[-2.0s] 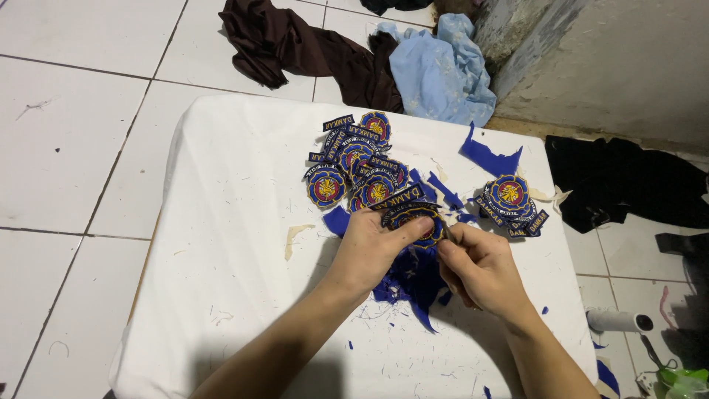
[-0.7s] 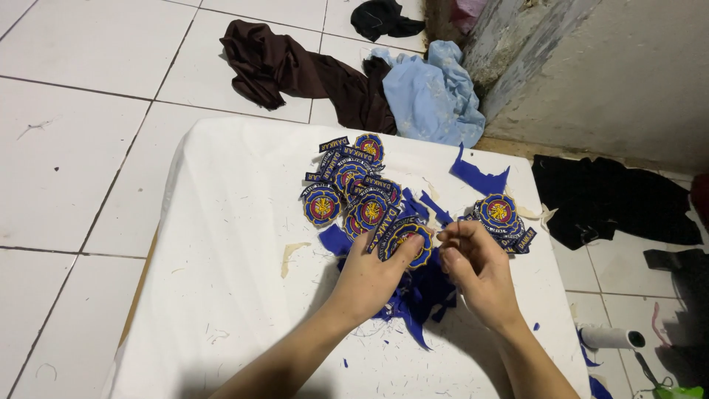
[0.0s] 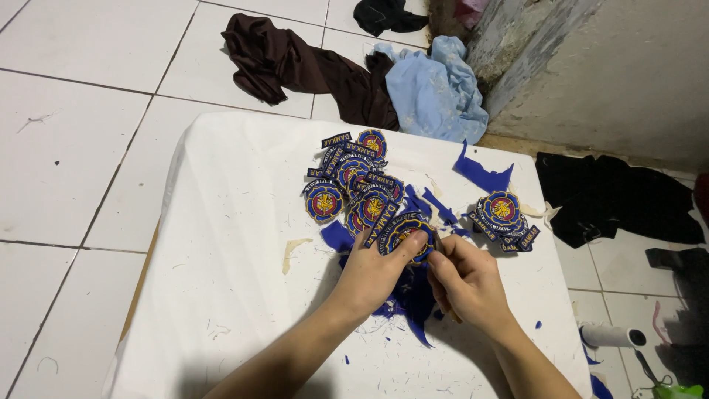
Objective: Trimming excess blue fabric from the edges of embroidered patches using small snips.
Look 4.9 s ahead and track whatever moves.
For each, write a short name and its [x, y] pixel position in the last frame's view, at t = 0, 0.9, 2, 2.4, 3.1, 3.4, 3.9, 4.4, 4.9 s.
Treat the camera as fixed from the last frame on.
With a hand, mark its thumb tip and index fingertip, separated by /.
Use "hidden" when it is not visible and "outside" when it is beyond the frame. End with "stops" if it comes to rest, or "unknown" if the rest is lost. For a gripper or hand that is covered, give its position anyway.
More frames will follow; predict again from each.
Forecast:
small metal thread snips: [440, 246] [437, 246] [466, 237] [477, 241] [467, 240] [489, 237] [478, 234] [453, 246] [448, 248]
embroidered DAMKAR patch: [404, 236] [403, 232] [405, 236] [415, 245] [418, 238] [434, 234] [427, 265] [411, 242] [412, 251]
left hand: [420, 234]/[414, 224] [417, 233]/[418, 233] [423, 234]/[435, 229] [442, 237]/[437, 239] [419, 219]/[437, 212] [418, 227]/[423, 208] [430, 268]/[431, 251] [410, 232]/[423, 222] [420, 234]/[435, 226]
right hand: [433, 252]/[441, 273] [433, 262]/[429, 277] [473, 241]/[453, 267] [449, 244]/[441, 233] [441, 245]/[428, 244] [460, 228]/[455, 220] [446, 237]/[440, 234] [438, 250]/[443, 256] [442, 248]/[442, 261]

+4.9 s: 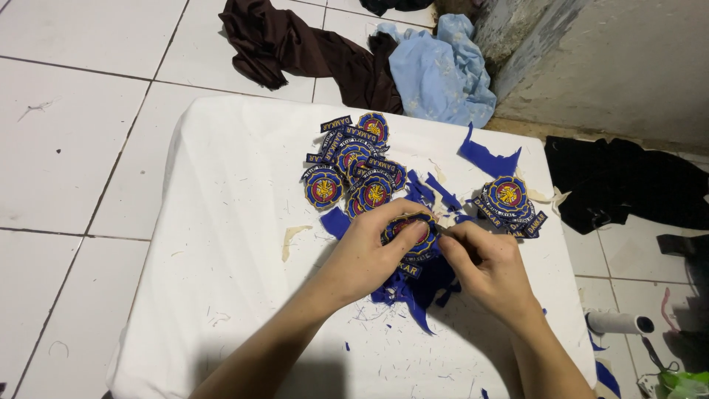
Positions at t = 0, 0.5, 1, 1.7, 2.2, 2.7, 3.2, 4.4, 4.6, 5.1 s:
left hand: [420, 221]/[436, 212] [419, 228]/[430, 225] [424, 227]/[434, 224] [423, 228]/[435, 226] [424, 223]/[434, 218] [417, 213]/[428, 211] [419, 231]/[425, 217] [420, 225]/[428, 219] stops
right hand: [443, 236]/[443, 249] [440, 243]/[445, 257] [441, 238]/[444, 259] [443, 237]/[443, 257] [455, 232]/[447, 254] [440, 242]/[448, 247] [438, 245]/[443, 255] [437, 244]/[444, 260] [437, 244]/[442, 261] [438, 246]/[440, 268]

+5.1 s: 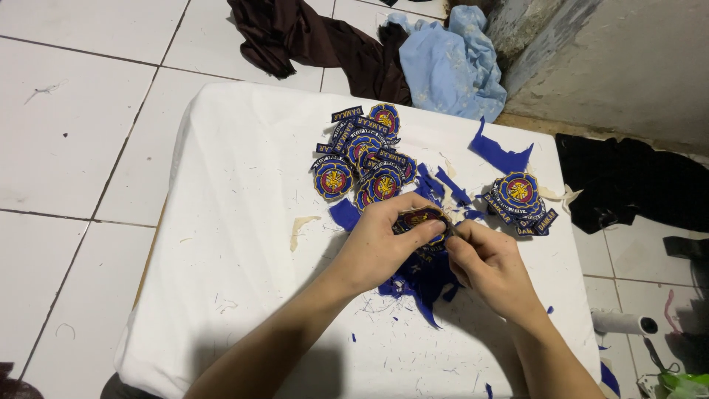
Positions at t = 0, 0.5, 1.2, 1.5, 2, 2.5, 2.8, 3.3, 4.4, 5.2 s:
small metal thread snips: [452, 229] [458, 230] [462, 226] [464, 227] [474, 234] [493, 221] [511, 219] [506, 217] [559, 192] [537, 198]
embroidered DAMKAR patch: [422, 228] [424, 229] [433, 231] [435, 234] [428, 228] [439, 215] [460, 203] [454, 204] [519, 191] [518, 189]
left hand: [438, 220]/[446, 213] [440, 221]/[445, 216] [437, 205]/[449, 197] [432, 206]/[438, 200] [420, 199]/[419, 195] [439, 211]/[422, 204] [432, 222]/[431, 222] [431, 208]/[429, 199] [375, 176]/[372, 159] [378, 186]/[381, 169]
right hand: [449, 240]/[450, 262] [450, 235]/[452, 256] [460, 233]/[460, 258] [461, 231]/[460, 258] [444, 243]/[442, 232] [462, 226]/[461, 222] [482, 217]/[478, 214] [479, 217]/[474, 214] [544, 190]/[560, 222] [509, 184]/[526, 178]

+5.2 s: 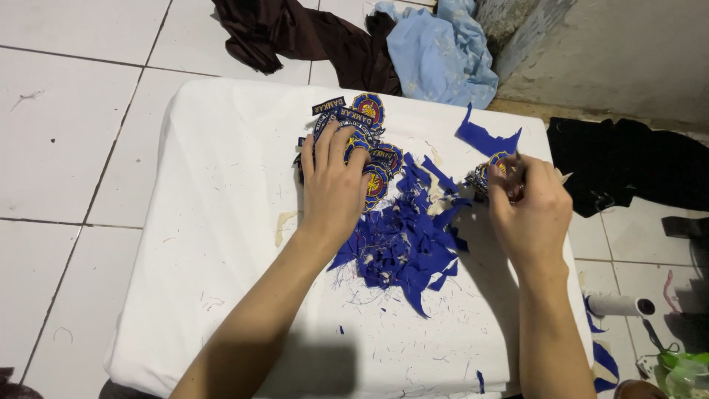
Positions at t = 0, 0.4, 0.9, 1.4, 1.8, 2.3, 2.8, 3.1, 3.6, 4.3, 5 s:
small metal thread snips: [523, 183] [460, 198] [448, 193] [428, 200] [429, 199] [422, 208] [419, 211] [417, 212] [424, 209] [424, 211] [444, 212]
embroidered DAMKAR patch: hidden [406, 185] [406, 192] [402, 200] [405, 197] [403, 187] [401, 187] [406, 191] [400, 185] [403, 184] [415, 182]
left hand: [363, 178]/[364, 160] [395, 177]/[388, 173] [396, 181]/[405, 179] [398, 180]/[408, 182] [396, 182]/[405, 180] [387, 173]/[395, 166] [387, 171]/[398, 165] [391, 176]/[404, 169] [384, 169]/[396, 161] [385, 169]/[397, 162] [403, 198]/[403, 184]
right hand: [495, 170]/[511, 163] [431, 201]/[440, 173] [434, 207]/[445, 188] [424, 214]/[434, 195] [429, 210]/[436, 198] [421, 220]/[431, 204] [420, 224]/[430, 208] [417, 225]/[425, 208] [423, 219]/[431, 208] [422, 220]/[431, 210] [413, 208]/[415, 211]

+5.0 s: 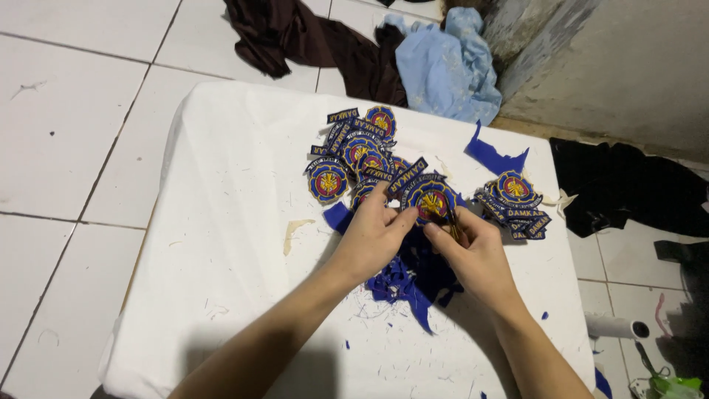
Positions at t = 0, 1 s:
left hand: [414, 212]/[413, 197] [418, 196]/[412, 197]
right hand: [423, 222]/[425, 225] [436, 220]/[443, 209]

